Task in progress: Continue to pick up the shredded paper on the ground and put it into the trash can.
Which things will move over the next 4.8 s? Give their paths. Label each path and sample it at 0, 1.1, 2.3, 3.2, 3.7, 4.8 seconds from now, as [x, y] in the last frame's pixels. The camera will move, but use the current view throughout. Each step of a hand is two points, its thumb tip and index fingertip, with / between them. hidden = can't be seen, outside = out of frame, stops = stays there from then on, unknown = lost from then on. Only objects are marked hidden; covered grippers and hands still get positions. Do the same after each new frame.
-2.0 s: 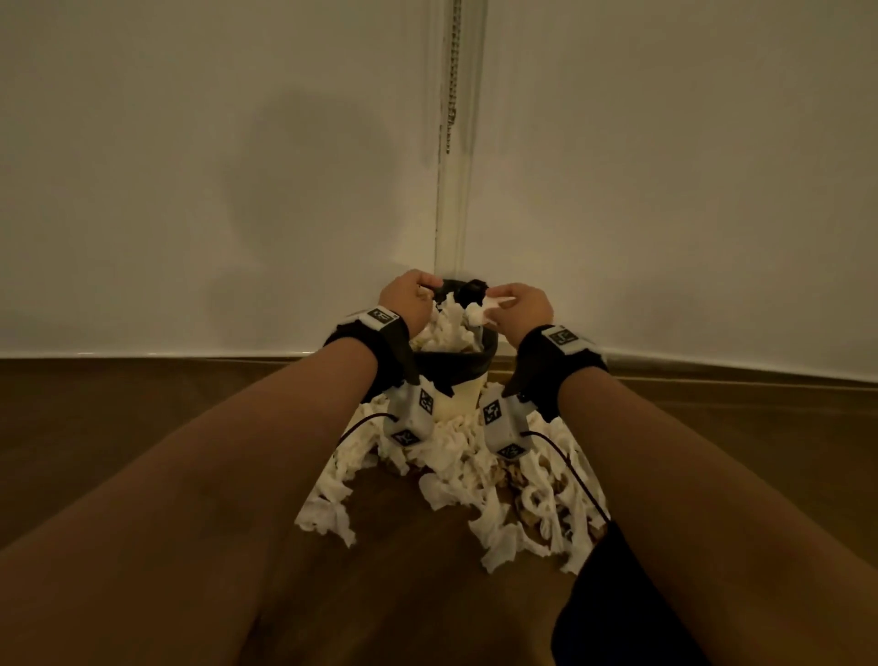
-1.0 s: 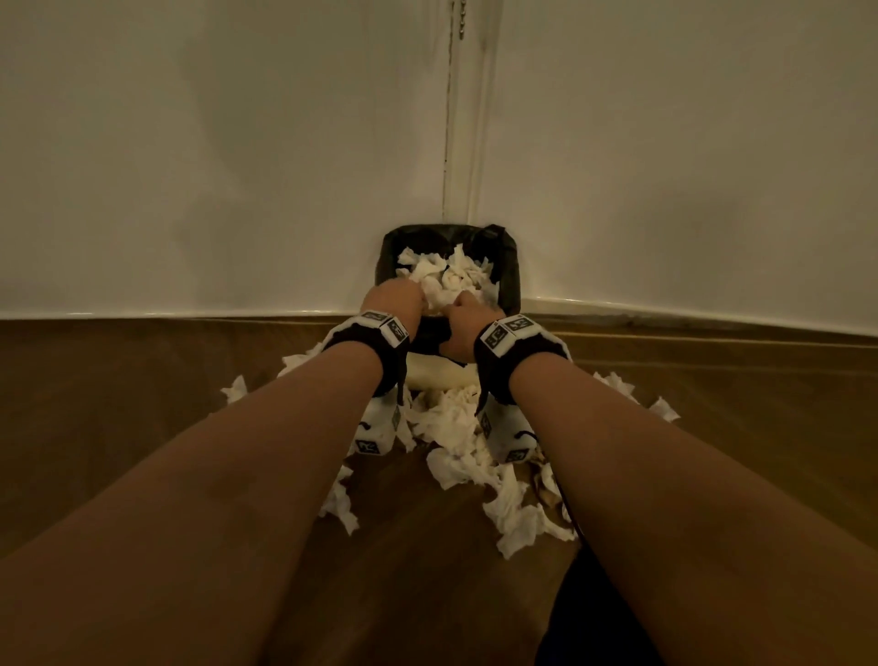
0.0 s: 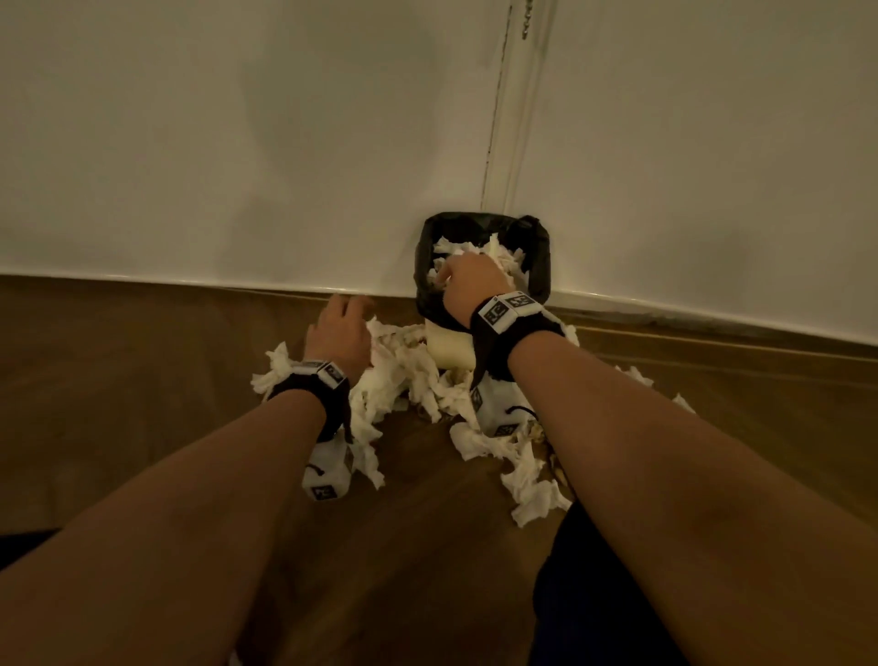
bunch of white shredded paper: hidden [359, 448] [381, 440] [428, 404] [466, 346] [500, 266]
small bunch of white paper scraps: hidden [321, 487] [302, 462] [339, 447] [387, 380] [460, 260]
left hand: [361, 323]/[368, 303] [312, 475]/[304, 490] [279, 476]/[279, 465] [340, 441]/[332, 438] [377, 358]/[404, 359] [445, 250]/[458, 246]
right hand: [451, 284]/[440, 277] [382, 437]/[386, 437] [385, 437]/[394, 442] [446, 352]/[434, 356] [495, 275]/[462, 290] [524, 245]/[514, 240]

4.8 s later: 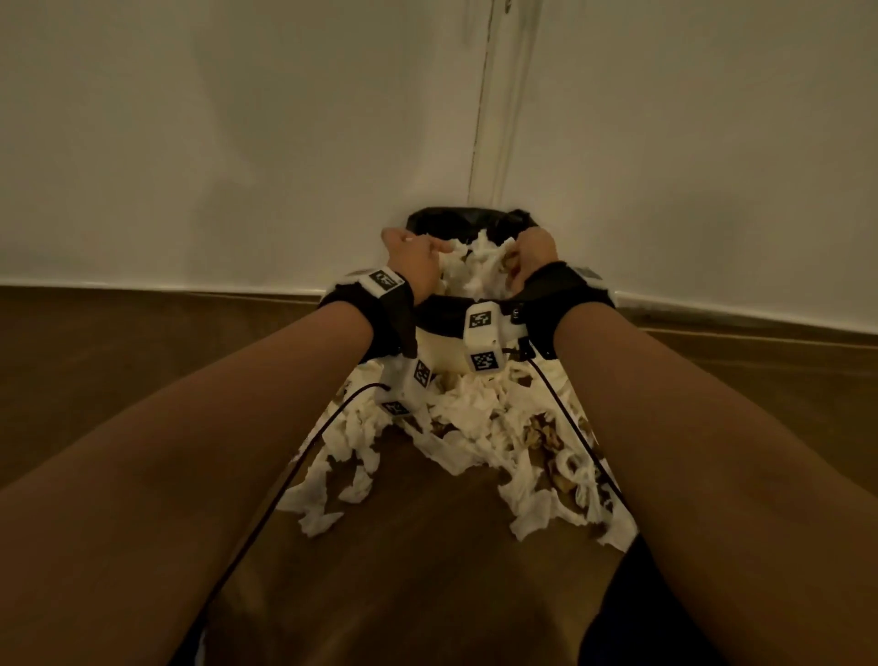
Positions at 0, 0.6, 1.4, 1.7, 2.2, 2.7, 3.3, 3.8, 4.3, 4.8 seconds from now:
bunch of white shredded paper: [491, 266] [463, 261] hidden hidden hidden hidden hidden hidden hidden hidden
small white paper scraps: hidden hidden [324, 518] [324, 518] [290, 479] [313, 502] [381, 388] [456, 266] [477, 273] hidden
wad of white shredded paper: hidden hidden hidden [358, 484] [359, 478] [359, 472] [427, 375] [534, 244] [510, 273] [491, 271]
left hand: [430, 251]/[445, 245] [453, 287]/[444, 278] [349, 484]/[325, 445] [333, 533]/[329, 466] [309, 504]/[307, 479] [304, 494]/[300, 482] [362, 404]/[367, 382] [438, 264]/[454, 242] [479, 270]/[476, 263] [468, 284]/[458, 289]
right hand: [515, 243]/[506, 238] [463, 283]/[468, 280] [355, 355]/[358, 357] [356, 442]/[359, 433] [343, 495]/[355, 442] [346, 471]/[349, 461] [430, 367]/[415, 352] [541, 250]/[522, 239] [512, 270]/[505, 265] [481, 288]/[487, 315]

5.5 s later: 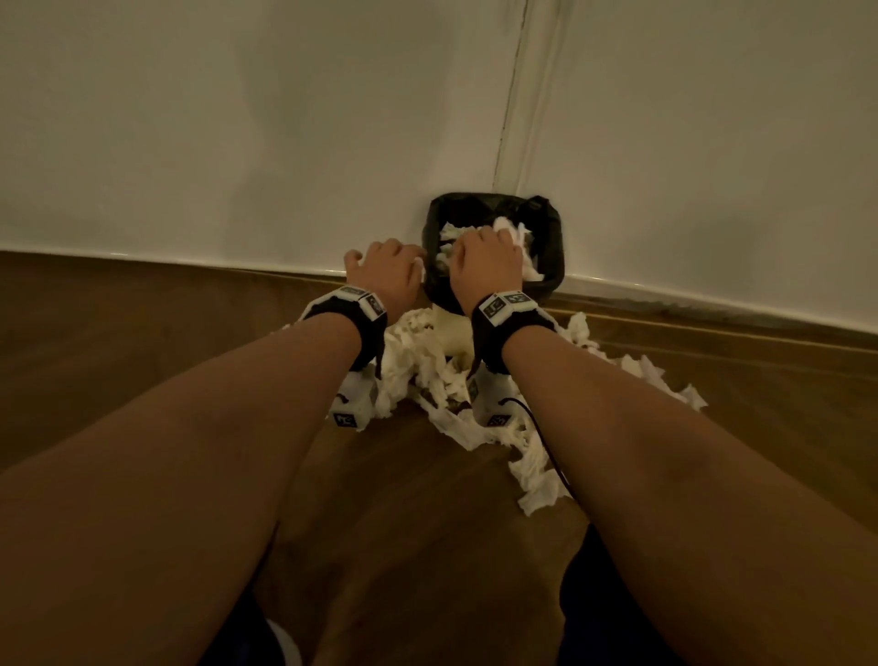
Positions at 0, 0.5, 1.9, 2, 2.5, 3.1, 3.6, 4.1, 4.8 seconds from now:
small bunch of white paper scraps: hidden hidden hidden [273, 440] [306, 425] [348, 424] [456, 241] [475, 238] [477, 255]
wad of white shredded paper: hidden hidden [350, 395] [353, 400] [387, 384] [444, 389] [514, 238] [556, 237] [500, 255]
left hand: [416, 257]/[421, 250] [312, 399]/[323, 396] [272, 426]/[283, 456] [272, 441]/[284, 457] [309, 427]/[313, 437] [345, 432]/[333, 422] [449, 227]/[434, 231] [462, 228]/[473, 228] [475, 249]/[475, 250]
right hand: [459, 241]/[465, 244] [363, 361]/[368, 366] [351, 413]/[358, 408] [353, 402]/[358, 400] [368, 365]/[367, 369] [439, 377]/[439, 369] [520, 243]/[518, 229] [569, 223]/[564, 248] [508, 254]/[514, 256]

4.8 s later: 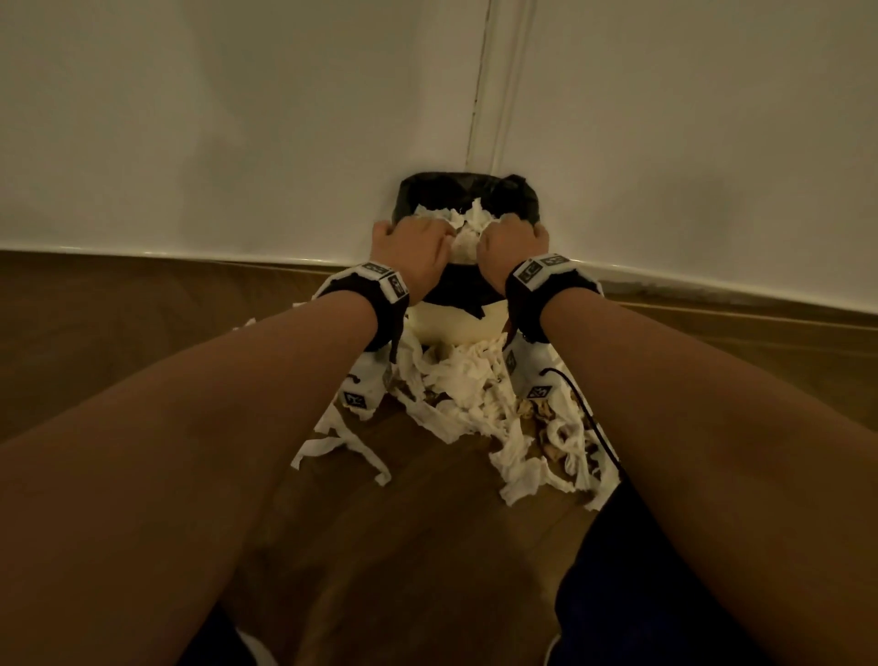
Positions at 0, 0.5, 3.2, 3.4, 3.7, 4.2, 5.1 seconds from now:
bunch of white shredded paper: hidden hidden [356, 389] [367, 366] [395, 350] [509, 298] [628, 246]
white paper strip: hidden hidden hidden [303, 415] [329, 386] [401, 326] [541, 208]
left hand: [447, 234]/[448, 235] [363, 397]/[330, 368] unknown
right hand: [483, 238]/[489, 240] [375, 279]/[370, 287] [364, 379]/[370, 379] [392, 357]/[389, 356] [427, 328]/[419, 319] [512, 262]/[483, 256] [630, 178]/[580, 187]

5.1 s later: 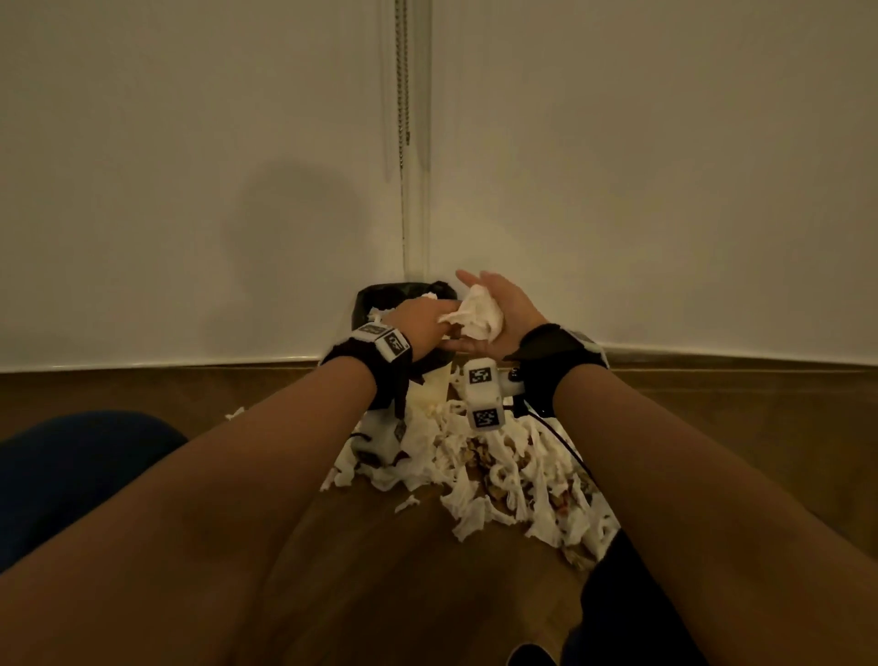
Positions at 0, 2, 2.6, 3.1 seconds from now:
bunch of white shredded paper: [476, 313] [411, 325] hidden hidden
left hand: [455, 314]/[464, 316] [397, 336]/[395, 333] [383, 407]/[384, 390] [413, 513]/[408, 475]
right hand: [469, 277]/[441, 284] [407, 338]/[414, 342] [411, 338]/[417, 332] [472, 455]/[473, 455]

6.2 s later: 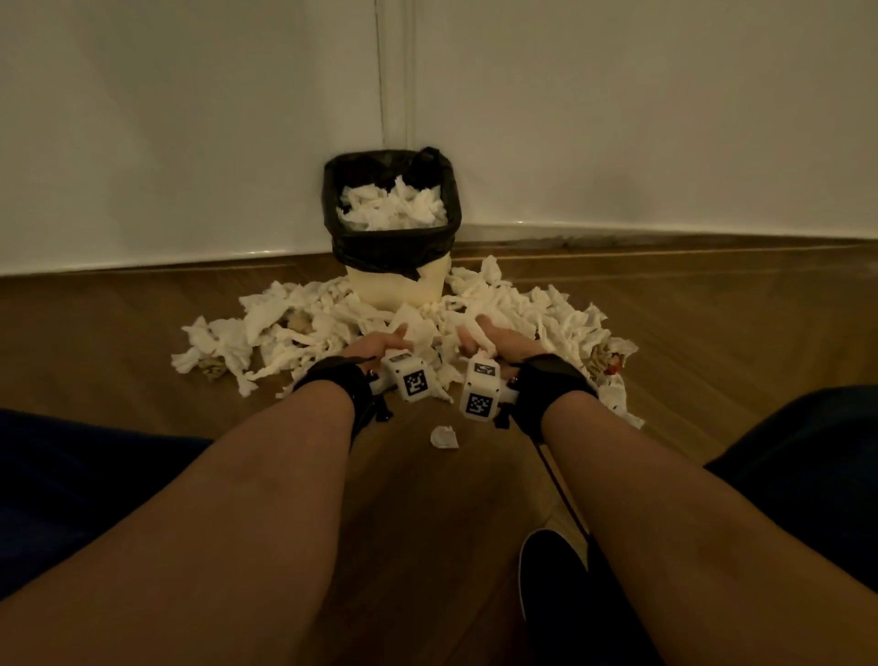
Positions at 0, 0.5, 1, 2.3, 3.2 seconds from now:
small bunch of white paper scraps: [402, 343] [393, 231] [369, 121] [386, 171] [374, 216]
wad of white shredded paper: [475, 334] [509, 193] [484, 156] [439, 155] [410, 214]
left hand: [412, 342]/[407, 335] [398, 251]/[409, 229] [360, 131]/[380, 107] [376, 162]/[383, 157] [384, 250]/[382, 244]
right hand: [468, 323]/[458, 335] [543, 124]/[487, 187] [489, 130]/[468, 114] [428, 147]/[442, 145] [387, 235]/[394, 237]

